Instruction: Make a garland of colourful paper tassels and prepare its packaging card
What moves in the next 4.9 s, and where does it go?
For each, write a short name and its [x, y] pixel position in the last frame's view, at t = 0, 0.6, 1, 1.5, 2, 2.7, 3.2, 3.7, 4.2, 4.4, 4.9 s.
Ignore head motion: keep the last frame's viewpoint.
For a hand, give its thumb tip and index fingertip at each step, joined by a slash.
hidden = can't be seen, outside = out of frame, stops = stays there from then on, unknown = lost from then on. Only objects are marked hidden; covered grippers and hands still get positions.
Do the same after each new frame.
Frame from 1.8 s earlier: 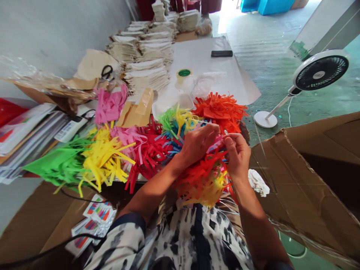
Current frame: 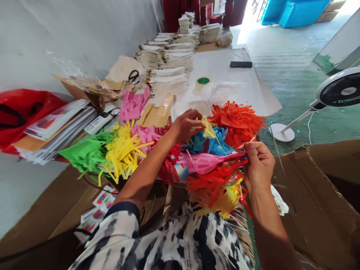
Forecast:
yellow paper tassel: [209, 129] [233, 142] [230, 143] [233, 145] [230, 147] [227, 146] [222, 147] [226, 150] [226, 153] [227, 148] [217, 149]
white string: [250, 142] [250, 143] [249, 142] [247, 143] [246, 142] [241, 144] [236, 142] [229, 137] [233, 140] [234, 141] [238, 144]
left hand: [204, 127]/[205, 128] [236, 149]/[234, 151] [237, 145]/[234, 143] [238, 150]/[233, 144] [240, 150]/[232, 147] [234, 147]/[228, 144] [230, 141]/[226, 142] [233, 147]/[228, 148] [237, 148]/[232, 147] [234, 141]/[232, 143] [230, 143]/[229, 142]
right hand: [248, 143]/[246, 148] [244, 144]/[242, 146] [240, 145]/[239, 147] [240, 144]/[239, 147] [239, 145]/[238, 148] [234, 146]/[234, 148] [231, 145]/[230, 147] [226, 149]/[229, 152] [228, 149]/[231, 153] [232, 148]/[234, 148] [236, 146]/[237, 148]

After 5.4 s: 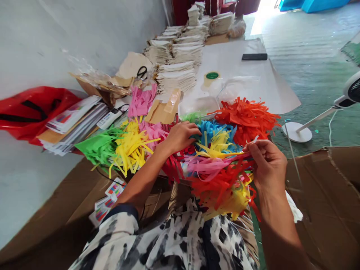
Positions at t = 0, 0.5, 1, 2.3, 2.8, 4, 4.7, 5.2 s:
light green paper tassel: [193, 120] [217, 137] [223, 143] [221, 147] [224, 146] [225, 139] [226, 142] hidden
white string: [253, 141] [246, 139] [240, 140] hidden hidden hidden hidden [242, 138]
left hand: [194, 137]/[200, 137] [225, 134]/[222, 131] [237, 147]/[230, 144] [235, 143]/[226, 141] [233, 141]/[226, 143] [232, 137]/[230, 139] [239, 141]/[238, 139] [244, 136]/[237, 138]
right hand: [248, 144]/[250, 146] [241, 144]/[242, 144] [233, 145]/[233, 146] [229, 148]/[227, 148] [230, 149]/[228, 150] [233, 145]/[234, 151] [230, 147]/[234, 151] [240, 145]/[239, 135]

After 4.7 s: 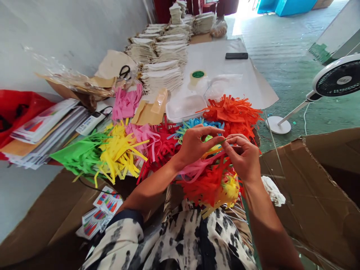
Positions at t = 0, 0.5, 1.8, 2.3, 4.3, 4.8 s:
bunch of colourful paper tassels: [211, 180] [211, 178] [208, 199] [212, 191] hidden hidden
white string: hidden [227, 133] [238, 148] [267, 133] [180, 196] [179, 204]
left hand: [226, 137]/[225, 134] [229, 131]/[223, 133] [232, 185]/[216, 175] [232, 180]/[220, 172] unknown
right hand: [218, 143]/[223, 147] [226, 140]/[225, 131] [238, 130]/[239, 135] [280, 118]/[270, 126] [272, 236]/[277, 236] unknown

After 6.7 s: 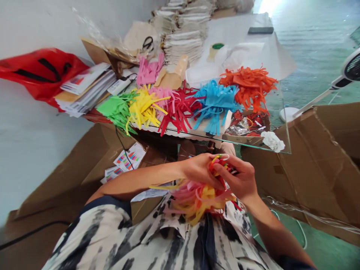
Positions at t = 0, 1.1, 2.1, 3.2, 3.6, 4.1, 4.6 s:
bunch of colourful paper tassels: [202, 191] [209, 175] [214, 155] [197, 140] [221, 156] [190, 135] [218, 160]
white string: [225, 157] [245, 150] [236, 128] hidden hidden [226, 150] [224, 155]
right hand: [214, 164]/[214, 166] [221, 159]/[218, 155] [222, 141]/[232, 131] [214, 150]/[213, 139] [233, 131]/[229, 143] [231, 145]/[227, 146] [228, 143]/[229, 150]

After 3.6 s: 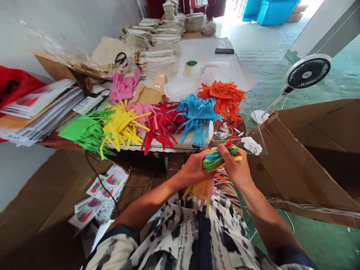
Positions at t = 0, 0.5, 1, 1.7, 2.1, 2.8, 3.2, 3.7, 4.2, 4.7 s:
bunch of colourful paper tassels: [211, 169] [177, 153] [209, 175] [197, 158] [200, 162] [206, 166] [216, 170] [213, 166] [208, 167] [206, 189]
white string: hidden [214, 162] [213, 168] [205, 154] [200, 154] [208, 158] [222, 156] [216, 153] [216, 167] [210, 187]
left hand: [219, 171]/[218, 163] [181, 135]/[178, 137] [210, 176]/[209, 176] [199, 150]/[204, 152] [199, 158]/[200, 159] [216, 165]/[213, 164] [219, 177]/[220, 159] [216, 175]/[216, 166] [201, 169]/[205, 167] [194, 192]/[197, 186]
right hand: [218, 144]/[216, 154] [218, 156]/[214, 157] [215, 156]/[217, 162] [206, 177]/[209, 185] [208, 169]/[210, 178] [215, 159]/[215, 163] [233, 151]/[240, 167] [231, 151]/[228, 158] [217, 158]/[223, 165] [218, 163]/[219, 169]

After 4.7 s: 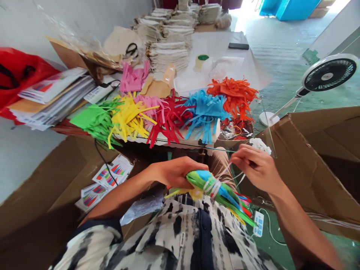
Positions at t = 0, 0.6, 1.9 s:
bunch of colourful paper tassels: [211, 187] [198, 152] [203, 149]
white string: [216, 186] [204, 150] [203, 146]
left hand: [199, 189]/[202, 184] [197, 160]/[195, 155] [199, 155]/[196, 146]
right hand: [226, 163]/[227, 168] [211, 175]/[212, 184] [205, 157]/[199, 152]

